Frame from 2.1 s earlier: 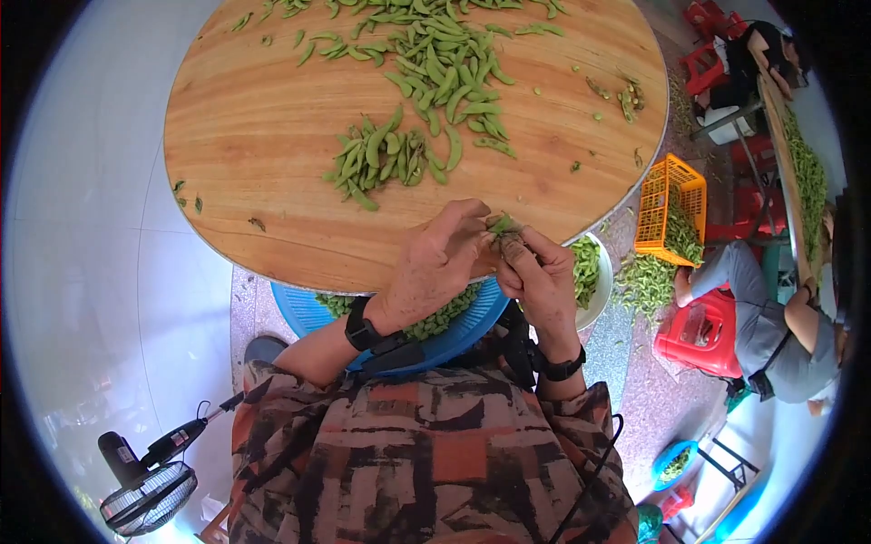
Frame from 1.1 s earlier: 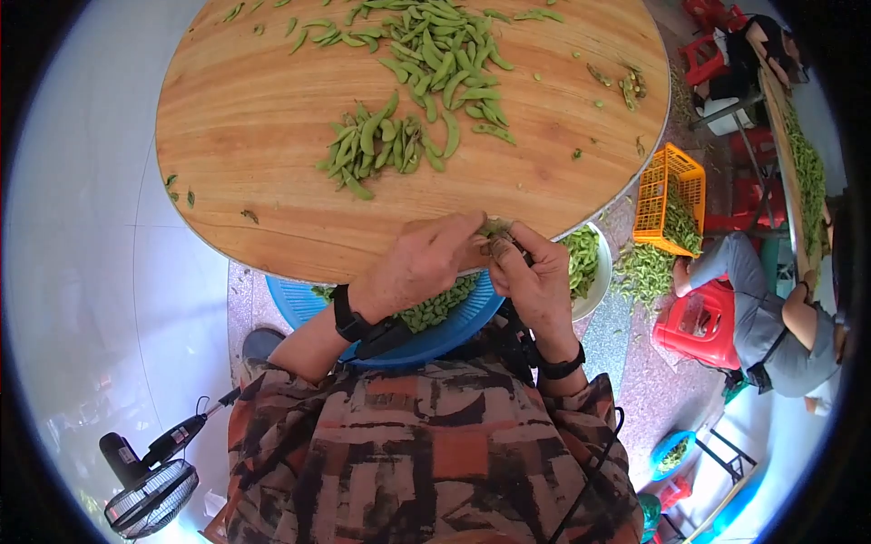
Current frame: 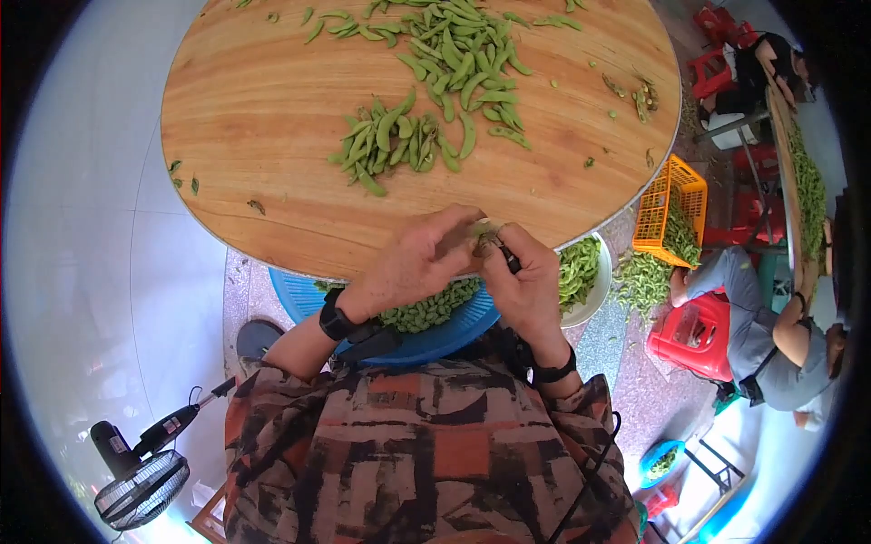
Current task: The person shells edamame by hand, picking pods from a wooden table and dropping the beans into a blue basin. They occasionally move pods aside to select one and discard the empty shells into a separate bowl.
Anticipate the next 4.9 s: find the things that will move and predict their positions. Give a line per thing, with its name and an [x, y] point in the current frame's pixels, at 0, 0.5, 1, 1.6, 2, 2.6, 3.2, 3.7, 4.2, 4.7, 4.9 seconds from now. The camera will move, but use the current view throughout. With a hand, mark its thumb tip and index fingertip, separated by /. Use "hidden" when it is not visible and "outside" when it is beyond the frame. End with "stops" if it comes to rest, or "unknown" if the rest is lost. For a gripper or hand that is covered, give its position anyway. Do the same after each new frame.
green edamame pod: [483, 231] [473, 239] [465, 262] hidden hidden hidden hidden hidden hidden hidden hidden
green edamame pod: hidden hidden hidden hidden [471, 175] [475, 228] [461, 246] [524, 301] hidden hidden hidden
green edamame pod: [510, 135] [510, 135] [510, 135] [510, 135] [510, 135] [510, 135] [510, 135] [510, 135] [499, 166] [486, 200] [482, 222]
small black shelling tool: [509, 257] [517, 260] [491, 279] [628, 280] [577, 252] [520, 243] [492, 270] [562, 311] [594, 264] [519, 222] [516, 228]
left hand: [467, 248]/[477, 214] [452, 246]/[475, 239] [452, 280]/[453, 282] [425, 216]/[444, 199] [459, 182]/[468, 170] [463, 234]/[464, 230] [449, 252]/[451, 236] [431, 326]/[449, 319] [496, 149]/[501, 138] [463, 209]/[459, 208] [460, 220]/[464, 228]
right hand: [486, 246]/[488, 247] [489, 245]/[488, 233] [458, 267]/[460, 246] [612, 281]/[616, 265] [557, 238]/[551, 217] [489, 240]/[474, 222] [476, 261]/[464, 240] [540, 305]/[526, 288] [574, 249]/[571, 226] [495, 209]/[481, 209] [501, 222]/[483, 220]

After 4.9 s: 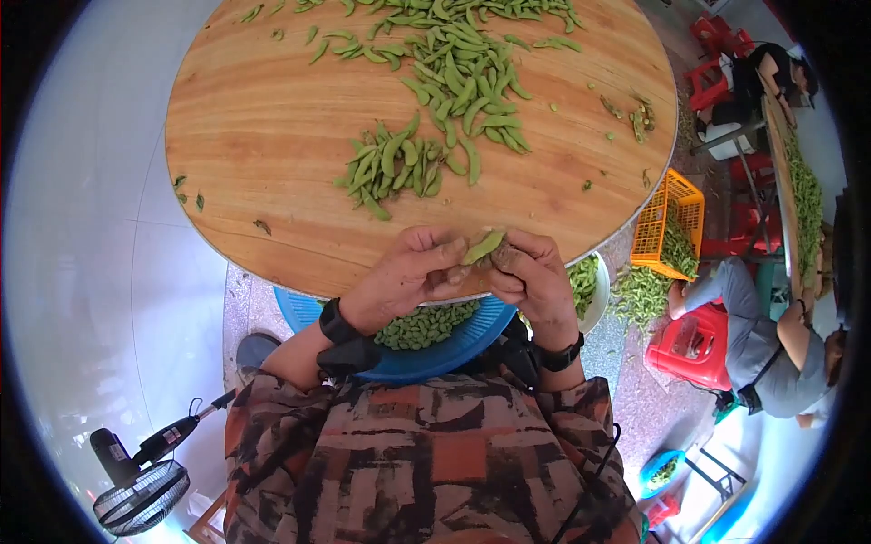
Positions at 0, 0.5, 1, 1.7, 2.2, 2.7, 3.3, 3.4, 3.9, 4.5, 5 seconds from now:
green edamame pod: [483, 246] [477, 252] [461, 242] [464, 261] [522, 298] hidden hidden hidden hidden hidden hidden
green edamame pod: [376, 207] [376, 207] [376, 207] [376, 207] [376, 207] [390, 209] [462, 258] [464, 264] [465, 248] [455, 244] [462, 244]
small black shelling tool: [516, 253] [509, 268] hidden hidden [564, 303] [567, 282] [510, 262] [509, 261] [506, 257] [486, 278] [502, 271]
left hand: [462, 246]/[467, 253] [463, 243]/[470, 231] [454, 249]/[480, 234] [442, 268]/[469, 261] [435, 317]/[458, 309] [371, 219]/[386, 203] [451, 267]/[452, 263] [453, 272]/[453, 265] [449, 243]/[463, 249] [451, 253]/[467, 231] [447, 241]/[465, 232]
right hand: [502, 247]/[484, 246] [486, 266]/[481, 257] [464, 267]/[468, 248] [483, 262]/[474, 270] [538, 300]/[525, 283] [550, 272]/[543, 248] [483, 266]/[465, 254] [485, 265]/[468, 261] [477, 262]/[467, 251] [476, 256]/[470, 236] [481, 254]/[473, 236]

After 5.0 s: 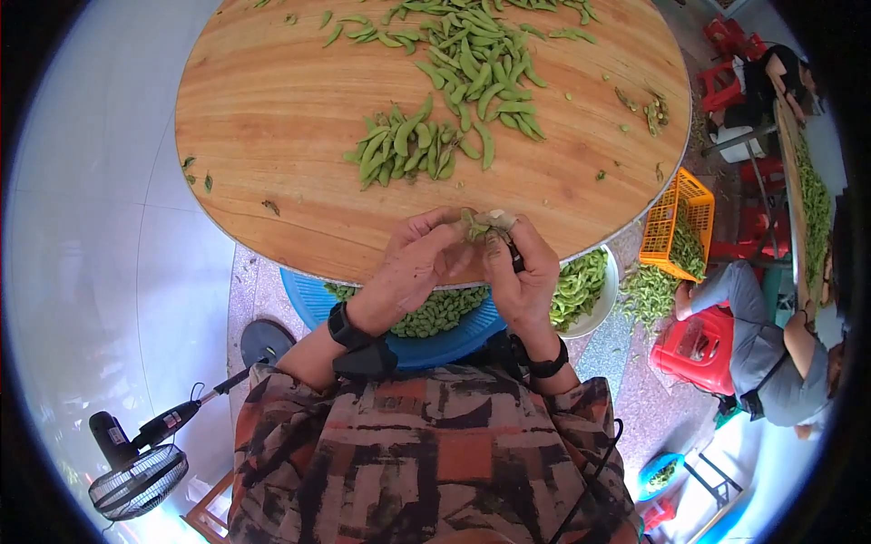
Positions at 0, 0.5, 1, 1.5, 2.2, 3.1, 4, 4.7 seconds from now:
green edamame pod: hidden hidden hidden [466, 185] [485, 229] [474, 230] hidden hidden
small black shelling tool: [514, 256] [522, 252] [629, 288] [563, 254] hidden [499, 257] [622, 287] hidden
left hand: [459, 223]/[478, 215] [462, 238]/[477, 223] [451, 218]/[457, 202] [457, 202]/[458, 186] [464, 235]/[458, 224] [453, 235]/[468, 216] [443, 167]/[443, 146] [462, 214]/[460, 208]
right hand: [494, 237]/[486, 219] [496, 237]/[489, 218] [611, 287]/[602, 269] [541, 242]/[532, 221] [491, 235]/[476, 227] [479, 248]/[477, 239] [611, 287]/[604, 268] [487, 225]/[475, 232]

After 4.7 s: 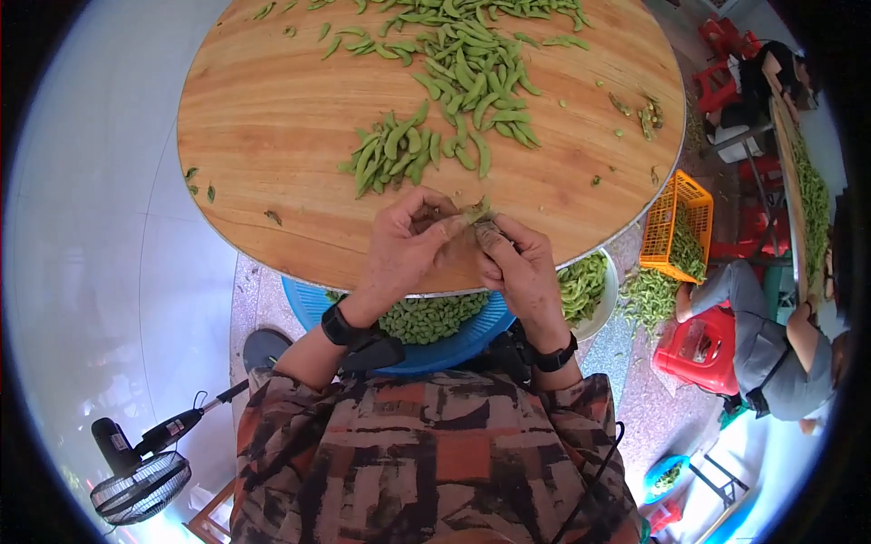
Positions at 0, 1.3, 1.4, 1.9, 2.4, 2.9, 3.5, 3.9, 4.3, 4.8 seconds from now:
green edamame pod: [475, 212] [466, 232] [470, 230] [562, 292] hidden hidden hidden hidden hidden hidden
green edamame pod: hidden hidden hidden hidden hidden hidden [481, 235] [483, 242] [483, 252] [489, 263]
small black shelling tool: hidden [496, 262] [506, 255] [598, 308] [597, 286] [549, 254] [522, 252] [525, 260] [523, 263] [529, 275]
left hand: [459, 222]/[457, 216] [450, 232]/[471, 225] [446, 233]/[471, 222] [439, 289]/[462, 287] [429, 163]/[427, 149] [432, 156]/[436, 147] [468, 243]/[474, 244] [463, 247]/[468, 248] [475, 251]/[486, 259] [461, 279]/[478, 268]
right hand: [483, 231]/[471, 239] [482, 248]/[480, 241] [486, 244]/[484, 240] [576, 306]/[562, 289] [581, 280]/[577, 265] [522, 247]/[512, 229] [497, 248]/[484, 231] [499, 255]/[485, 236] [494, 258]/[480, 252] [511, 263]/[508, 254]

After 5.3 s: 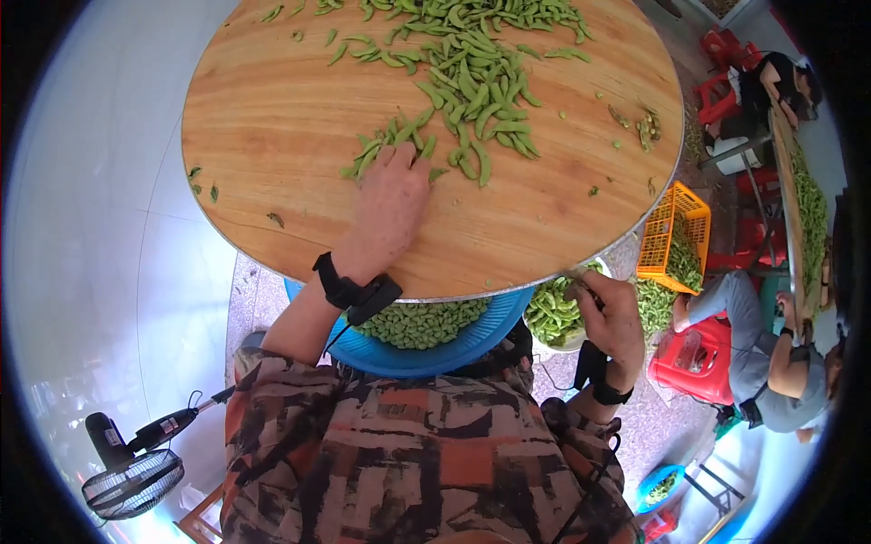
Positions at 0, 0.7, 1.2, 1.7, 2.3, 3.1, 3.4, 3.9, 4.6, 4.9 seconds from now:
flat green edamame pod: [435, 174] [441, 190] [478, 223] [481, 244] [485, 250] [470, 245] [473, 241] [458, 247] stops
small black shelling tool: [595, 298] [536, 247] [522, 245] [515, 258] [507, 275] [513, 266] [515, 262] [502, 273] stops
left hand: [421, 184]/[420, 169] [426, 207]/[425, 196] [459, 239]/[462, 228] [459, 246]/[472, 250] [453, 264]/[471, 236] [446, 238]/[462, 242] [450, 237]/[466, 232] [466, 252]/[474, 242] [453, 262]/[470, 243] [458, 252]/[473, 238]
right hand: [579, 294]/[571, 275] [511, 235]/[499, 218] [494, 234]/[477, 226] [496, 247]/[481, 238] [492, 265]/[489, 256] [490, 251]/[482, 261] [494, 248]/[491, 239] [485, 259]/[488, 241] stops

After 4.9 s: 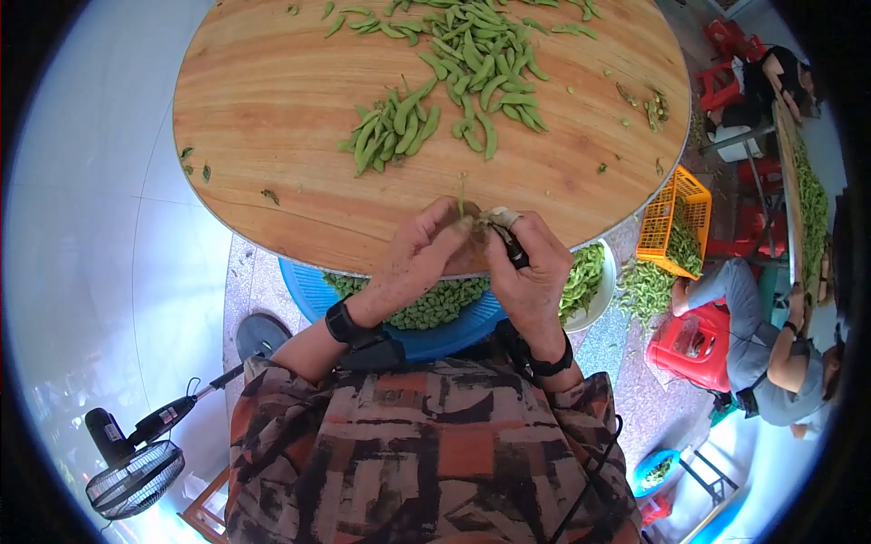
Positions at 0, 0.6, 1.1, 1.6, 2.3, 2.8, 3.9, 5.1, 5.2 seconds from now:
flat green edamame pod: [467, 218] [520, 234] hidden hidden hidden hidden hidden hidden hidden
green edamame pod: hidden hidden hidden [476, 183] [478, 223] [475, 224] hidden hidden hidden
yellowish green edamame pod: hidden hidden hidden hidden [475, 178] [475, 178] [495, 181] [488, 238] [482, 239]
small black shelling tool: [514, 249] [562, 247] [622, 275] [534, 225] [519, 240] [505, 251] [567, 238] [535, 243] [528, 249]
left hand: [464, 228]/[479, 213] [470, 289]/[488, 283] [454, 133]/[463, 121] [465, 190]/[469, 180] [464, 223]/[467, 204] [447, 236]/[461, 209] [477, 200]/[475, 188] [483, 257]/[483, 258] [480, 254]/[481, 252]
right hand: [494, 231]/[497, 216] [531, 244]/[534, 229] [601, 269]/[600, 251] [507, 214]/[494, 201] [490, 239]/[471, 216] [485, 244]/[478, 233] [542, 229]/[535, 209] [505, 236]/[488, 230] [502, 241]/[490, 233]

